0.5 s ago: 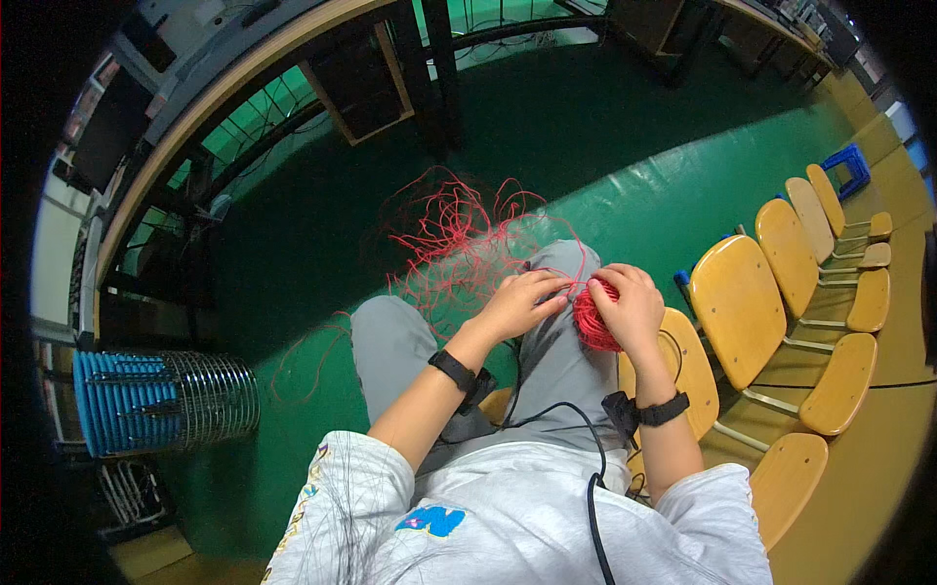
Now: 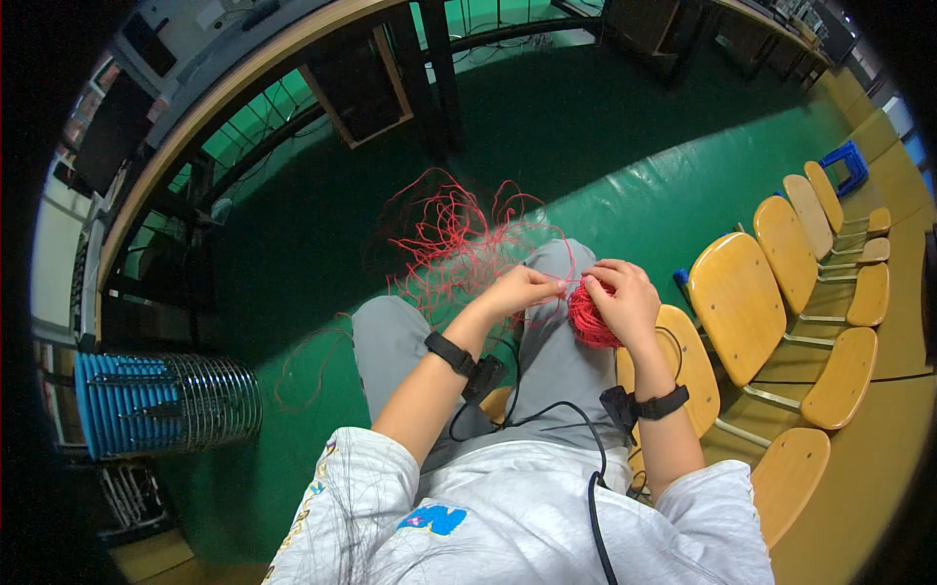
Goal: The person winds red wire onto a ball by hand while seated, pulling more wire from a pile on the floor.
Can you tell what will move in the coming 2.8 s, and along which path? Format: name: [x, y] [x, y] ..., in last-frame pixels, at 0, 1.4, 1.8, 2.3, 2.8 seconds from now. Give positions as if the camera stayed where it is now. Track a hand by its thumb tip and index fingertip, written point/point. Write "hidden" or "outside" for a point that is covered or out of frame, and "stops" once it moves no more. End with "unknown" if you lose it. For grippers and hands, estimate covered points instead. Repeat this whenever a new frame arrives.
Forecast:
red wire ball: [593, 314] [582, 313] stops
loose tangled red wire: [457, 238] [459, 250] [465, 263] [452, 264] [467, 257]
left hand: [563, 284]/[558, 295] [525, 288]/[518, 284] [476, 281]/[472, 280] [383, 270]/[382, 275] [458, 312]/[449, 311]
right hand: [591, 280]/[592, 275] [579, 277]/[581, 271] [576, 275]/[580, 270] [563, 276]/[570, 270] [572, 275]/[577, 272]

